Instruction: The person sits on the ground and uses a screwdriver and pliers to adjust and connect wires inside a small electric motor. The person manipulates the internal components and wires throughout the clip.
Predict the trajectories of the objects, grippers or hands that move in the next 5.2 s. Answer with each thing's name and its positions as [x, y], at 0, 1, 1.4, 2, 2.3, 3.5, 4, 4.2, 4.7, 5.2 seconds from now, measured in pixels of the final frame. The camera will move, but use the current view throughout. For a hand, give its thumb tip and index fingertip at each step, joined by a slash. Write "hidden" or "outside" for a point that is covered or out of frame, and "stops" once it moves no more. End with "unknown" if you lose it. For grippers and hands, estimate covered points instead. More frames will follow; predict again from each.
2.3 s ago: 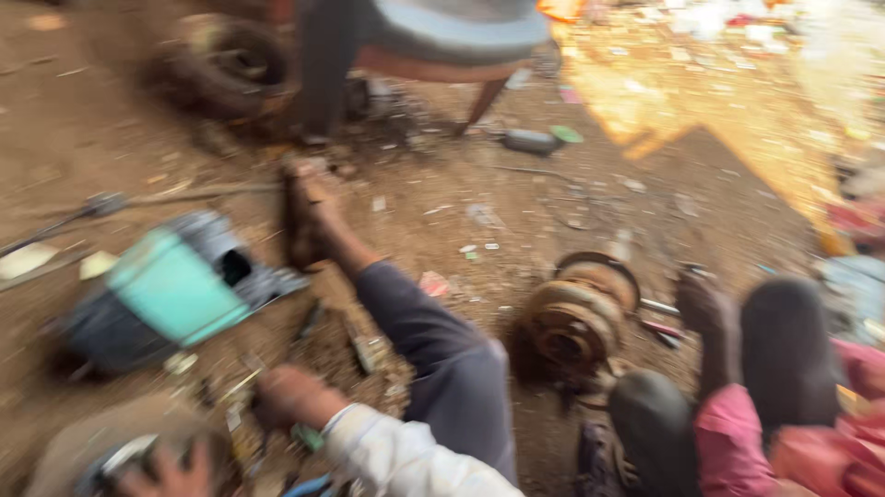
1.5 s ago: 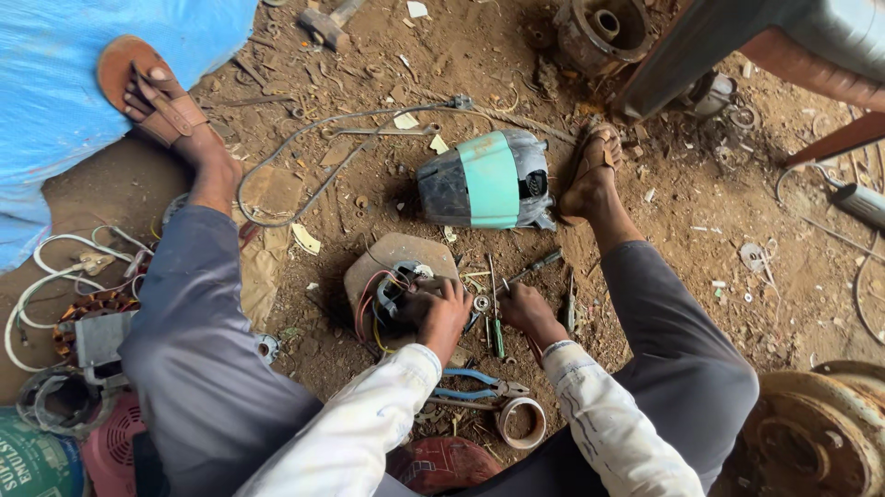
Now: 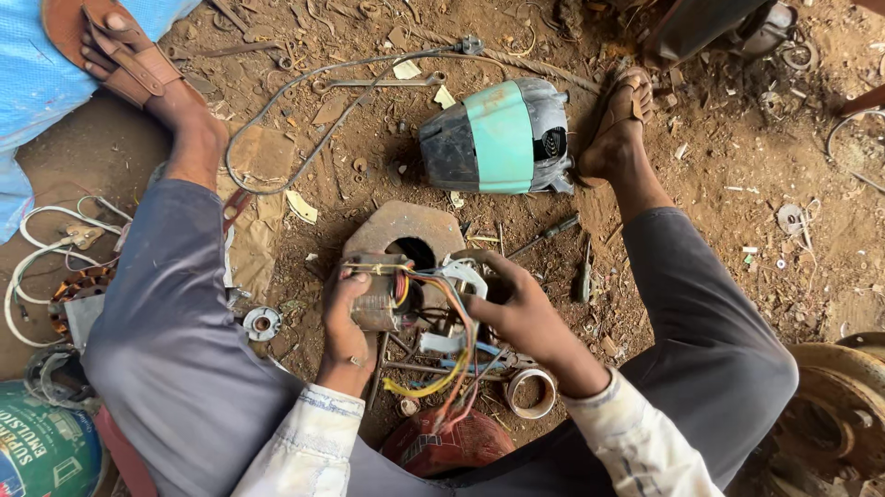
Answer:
small electric motor with coloured wires: [408, 293] [426, 297] [481, 291] [430, 244] [418, 262] [428, 280] stops
screwdriver with reddish-brown handle: hidden hidden hidden hidden hidden [485, 308] [486, 305] [484, 304] [486, 279] [480, 275]
left hand: [360, 278]/[380, 257] [363, 283]/[392, 258] [403, 291]/[400, 289] [358, 255]/[344, 251] [393, 255]/[388, 248] [425, 241]/[430, 234] [424, 241]/[416, 213] [426, 240]/[412, 208] [420, 237]/[416, 223] [419, 239]/[417, 223]
right hand: [466, 303]/[473, 252] [452, 312]/[482, 253] [466, 312]/[490, 266] [442, 277]/[457, 235] [416, 288]/[441, 245] [497, 290]/[512, 300] [490, 299]/[500, 297] [467, 304]/[478, 306] [487, 290]/[492, 285] [480, 290]/[481, 276]

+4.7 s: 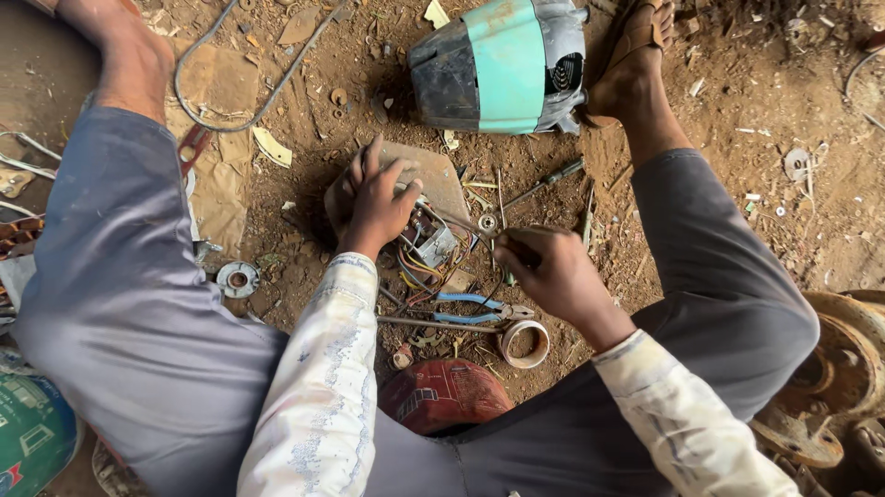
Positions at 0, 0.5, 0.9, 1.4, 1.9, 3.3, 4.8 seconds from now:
screwdriver with reddish-brown handle: [495, 240] [488, 234] [487, 236] [485, 237] [486, 235] [471, 212] [454, 215]
left hand: [420, 186]/[415, 169] [418, 188]/[417, 169] [416, 188]/[417, 171] [416, 189]/[416, 173] [416, 189]/[416, 173] [403, 181]/[407, 174] [413, 186]/[402, 192]
right hand: [496, 252]/[502, 246] [487, 251]/[489, 235] [486, 251]/[487, 232] [480, 247]/[480, 234] [480, 246]/[482, 228] [487, 222]/[476, 217] [456, 220]/[450, 228]

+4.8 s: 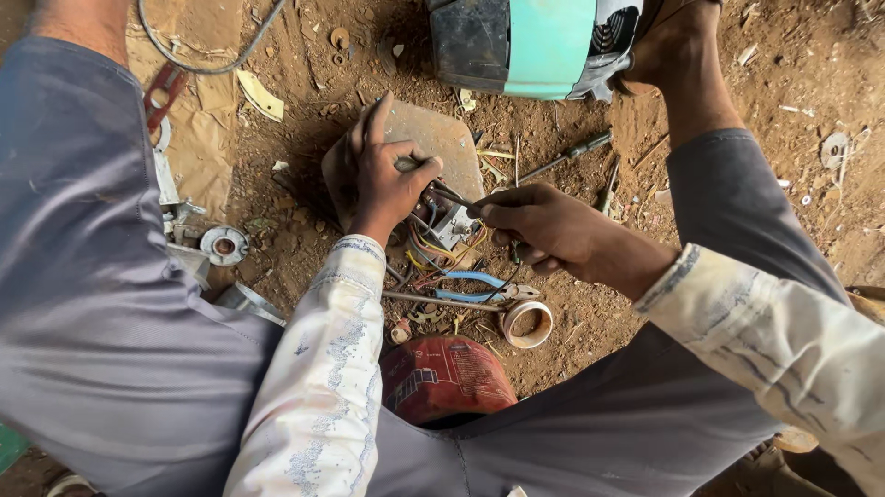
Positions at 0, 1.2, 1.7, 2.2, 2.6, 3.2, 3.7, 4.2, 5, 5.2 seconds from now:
screwdriver with reddish-brown handle: [487, 211] [503, 228] [490, 235] [494, 228] [491, 229] [490, 223] [503, 231] stops
left hand: [437, 164]/[423, 170] [338, 99]/[334, 113] outside outside outside [345, 129]/[349, 122] [420, 202]/[435, 191] [408, 204]/[432, 185] stops
right hand: [489, 218]/[478, 224] [515, 239]/[516, 206] [497, 239]/[514, 222] [491, 237]/[509, 213] [490, 230]/[512, 234] [501, 228]/[515, 219] [499, 241]/[514, 256] [494, 231]/[507, 260] stops

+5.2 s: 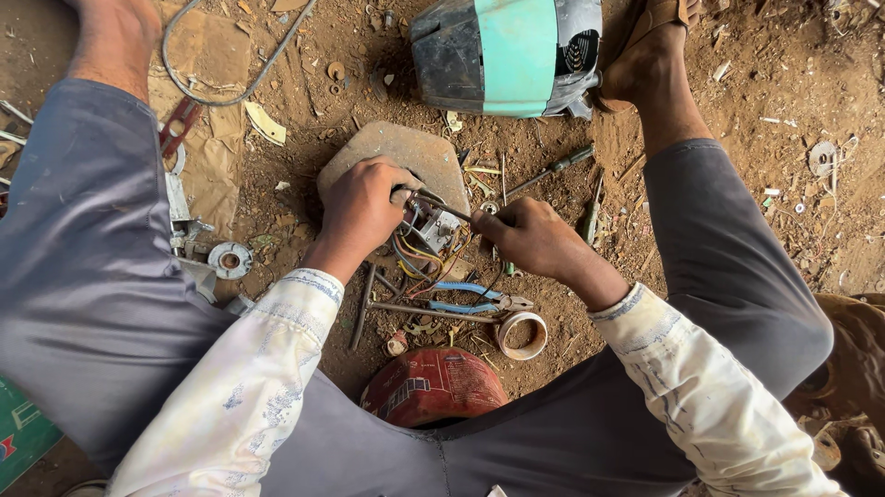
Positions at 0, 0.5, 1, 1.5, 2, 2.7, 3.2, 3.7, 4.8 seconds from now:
screwdriver with reddish-brown handle: [478, 222] [476, 216] [479, 216] [478, 210] [480, 203] [467, 182] [471, 195] [475, 194] [488, 236]
left hand: [401, 204]/[416, 186] [401, 198]/[413, 186] [401, 195]/[411, 185] [402, 193]/[410, 185] [395, 201]/[412, 182] [394, 191]/[402, 182] [390, 190]/[403, 184] [395, 193]/[411, 177] [421, 171]/[403, 153]
right hand: [474, 219]/[492, 256] [472, 217]/[496, 246] [472, 213]/[494, 245] [474, 205]/[488, 230] [471, 197]/[504, 210] [469, 182]/[471, 186] [458, 190]/[455, 183] [452, 191]/[452, 190] [469, 210]/[467, 221]

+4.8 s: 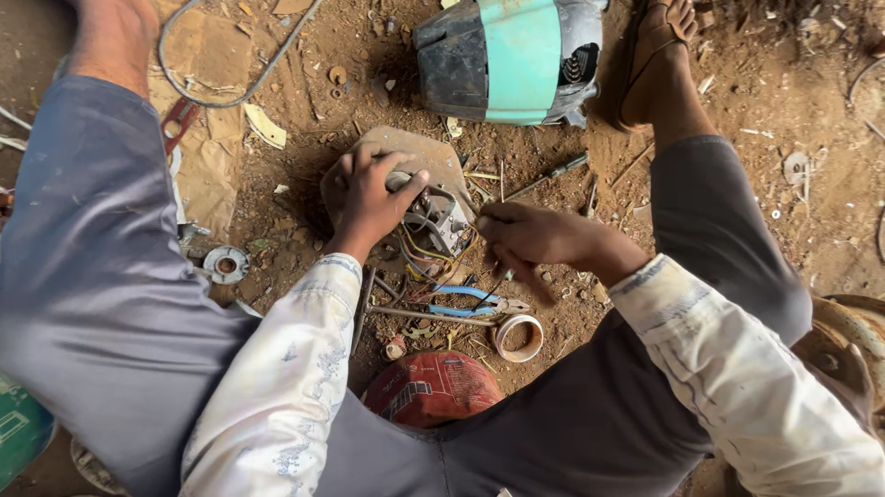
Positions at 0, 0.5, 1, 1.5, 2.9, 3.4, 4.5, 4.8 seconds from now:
screwdriver with reddish-brown handle: [501, 246] [499, 220] [491, 221] [488, 221] [477, 235] [483, 233] [480, 227] [484, 218]
right hand: [483, 221]/[479, 230] [502, 241]/[506, 209] [480, 227]/[493, 221] [475, 225]/[494, 223] [463, 234]/[472, 243] [473, 226]/[477, 253] [459, 231]/[463, 248] [465, 224]/[471, 234]

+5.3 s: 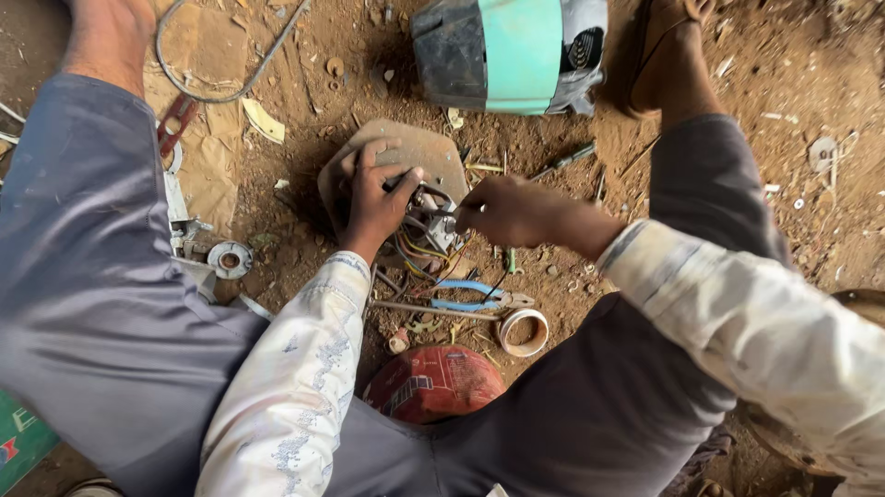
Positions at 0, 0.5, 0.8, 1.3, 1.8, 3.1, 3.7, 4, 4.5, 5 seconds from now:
right hand: [464, 216]/[467, 234] [447, 218]/[454, 227] [465, 220]/[473, 226] [466, 230]/[483, 233] [466, 210]/[496, 224] [463, 207]/[488, 218] [463, 209]/[479, 200] [466, 208]/[485, 214] [457, 213]/[468, 218] [465, 200]/[472, 198]

